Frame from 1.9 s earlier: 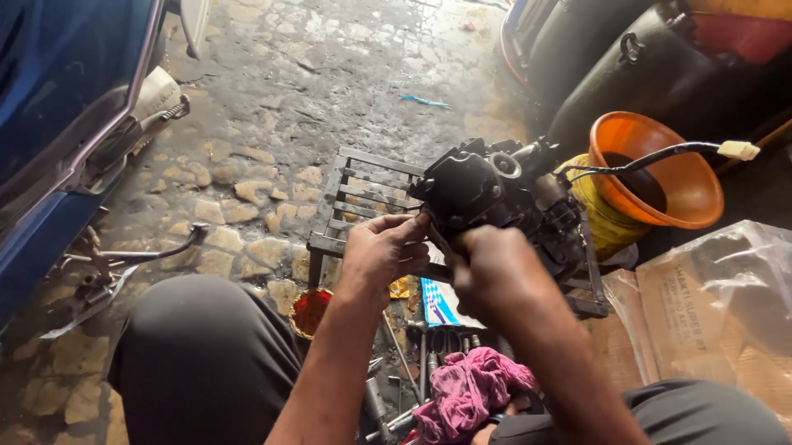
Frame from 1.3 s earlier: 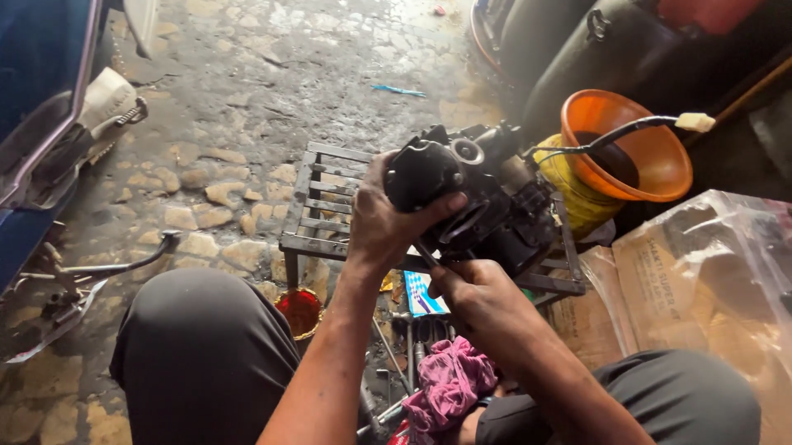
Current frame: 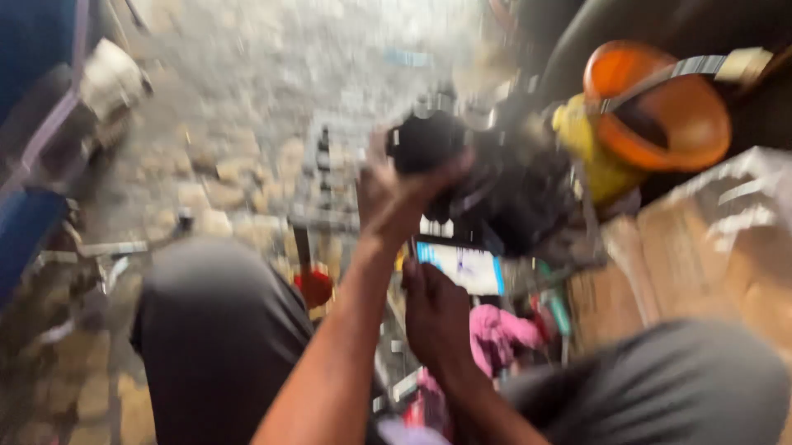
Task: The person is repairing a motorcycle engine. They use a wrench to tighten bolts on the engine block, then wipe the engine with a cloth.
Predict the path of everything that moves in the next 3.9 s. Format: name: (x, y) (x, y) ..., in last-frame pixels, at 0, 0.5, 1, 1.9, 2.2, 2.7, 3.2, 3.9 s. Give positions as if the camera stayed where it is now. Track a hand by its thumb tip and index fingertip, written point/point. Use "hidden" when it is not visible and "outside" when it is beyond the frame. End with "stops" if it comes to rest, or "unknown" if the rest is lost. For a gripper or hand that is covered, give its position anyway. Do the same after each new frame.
small metal wrench: (412, 251) (513, 122) (493, 114) (493, 121) (489, 115) hidden hidden hidden
pink cloth: (491, 339) (491, 339) (491, 339) (491, 339) (491, 339) (491, 339) (517, 367) (642, 197)
left hand: (468, 166)/(405, 129) (448, 157)/(412, 115) (470, 165)/(413, 118) (464, 156)/(412, 128) (458, 151)/(407, 125) (437, 151)/(397, 117) (401, 264)/(409, 268) (401, 142)/(404, 126)
right hand: (416, 264)/(414, 291) (540, 129)/(547, 133) (501, 112)/(520, 127) (498, 119)/(530, 147) (495, 109)/(523, 147) (432, 329)/(421, 338) (453, 334)/(455, 341) (428, 251)/(436, 224)

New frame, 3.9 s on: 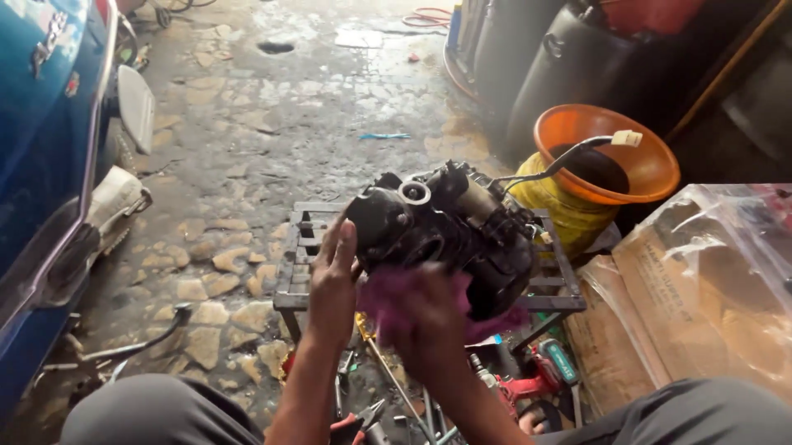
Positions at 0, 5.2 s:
pink cloth: (402, 303) (395, 417)
left hand: (342, 224)/(350, 206) outside
right hand: (383, 316)/(386, 290) outside

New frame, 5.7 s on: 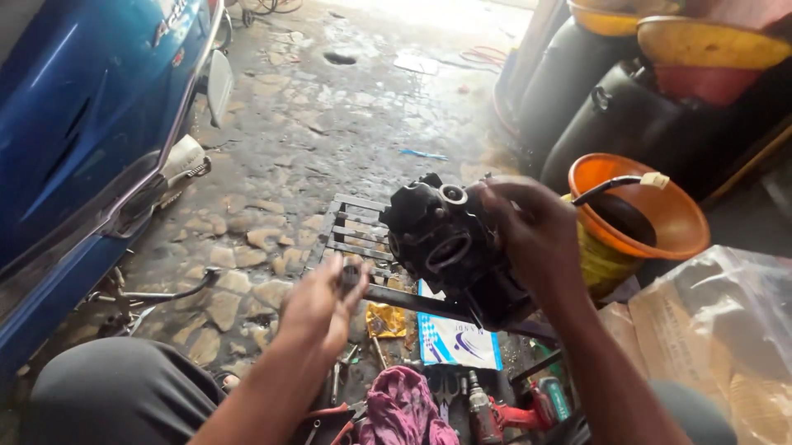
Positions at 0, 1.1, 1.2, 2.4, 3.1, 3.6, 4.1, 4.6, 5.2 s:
round metal valve cap: (350, 274) (350, 233) (351, 235) (357, 241) stops
left hand: (336, 258)/(343, 259) (347, 237)/(341, 231) (349, 243)/(343, 233) (364, 253)/(352, 230) (364, 251)/(357, 229) (365, 254)/(357, 228) (370, 256)/(356, 228) (363, 251)/(355, 226) (364, 253)/(354, 226)
right hand: (483, 200)/(482, 197) (414, 189)/(403, 181) (412, 192)/(405, 182) (421, 196)/(421, 175) (423, 190)/(425, 195) (417, 196)/(427, 196) (429, 193)/(427, 177) (422, 198)/(407, 185) (419, 192)/(427, 183)

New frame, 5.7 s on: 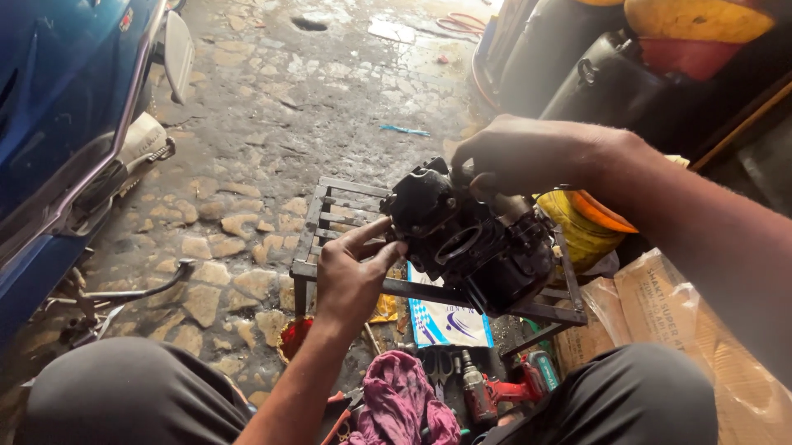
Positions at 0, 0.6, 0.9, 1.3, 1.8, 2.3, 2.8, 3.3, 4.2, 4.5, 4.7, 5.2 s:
round metal valve cap: (394, 235) (394, 241) (395, 239) (368, 253) (390, 236) stops
left hand: (401, 250)/(387, 220) (407, 250)/(389, 219) (400, 246)/(386, 217) (378, 250)/(362, 232) (399, 250)/(389, 225) (393, 247)/(385, 222) (398, 244)/(386, 218) (398, 239)/(385, 218) (396, 244)/(389, 222) (399, 244)/(393, 231) (403, 249)/(392, 218) (399, 244)/(388, 215)
right hand: (473, 187)/(463, 184) (463, 193)/(482, 196) (476, 191)/(476, 192) (476, 186)/(457, 179) (460, 187)/(469, 193) (456, 190)/(495, 208) (461, 187)/(460, 178) (464, 188)/(452, 174) (468, 192)/(456, 185) (462, 192)/(475, 194) (456, 190)/(494, 205) (465, 187)/(472, 189)

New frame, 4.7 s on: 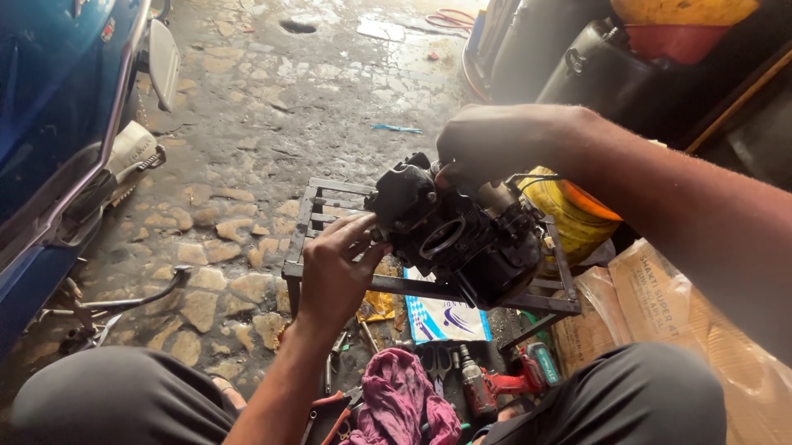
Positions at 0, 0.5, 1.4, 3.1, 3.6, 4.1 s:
round metal valve cap: (379, 232) (376, 230) (373, 229) (364, 224) (369, 230) (369, 233)
left hand: (387, 247)/(376, 216) (383, 241)/(372, 213) (380, 236)/(370, 213) (369, 235)/(358, 212) (373, 240)/(363, 214) (374, 246)/(361, 218)
right hand: (438, 184)/(478, 198) (447, 181)/(456, 183) (438, 179)/(480, 191) unknown

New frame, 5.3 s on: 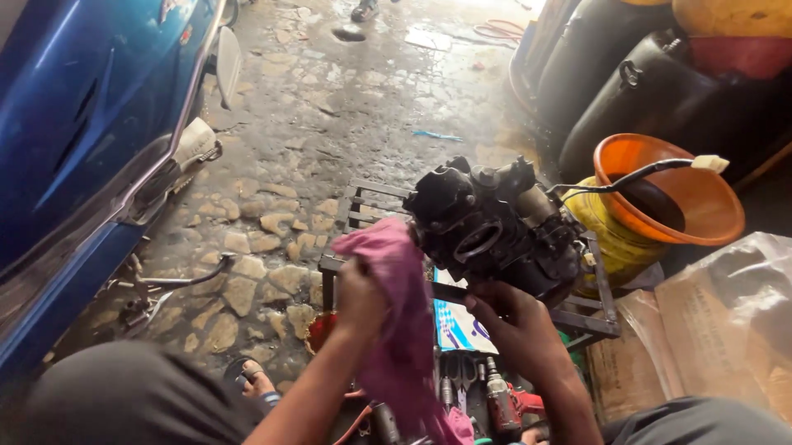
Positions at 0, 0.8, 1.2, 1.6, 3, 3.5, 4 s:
pink cloth: (398, 309) (401, 279) (396, 280) (396, 284) (398, 278) (395, 278) (395, 284)
left hand: (378, 258)/(389, 263) (402, 245)/(404, 247) (395, 245)/(403, 249) (395, 241)/(406, 242) (394, 238)/(398, 245) (390, 245)/(402, 235) (390, 235)/(394, 234)
right hand: (471, 300)/(473, 292) (453, 322)/(457, 313) (448, 327)/(456, 312) (437, 327)/(444, 308) (428, 339)/(431, 328) stops

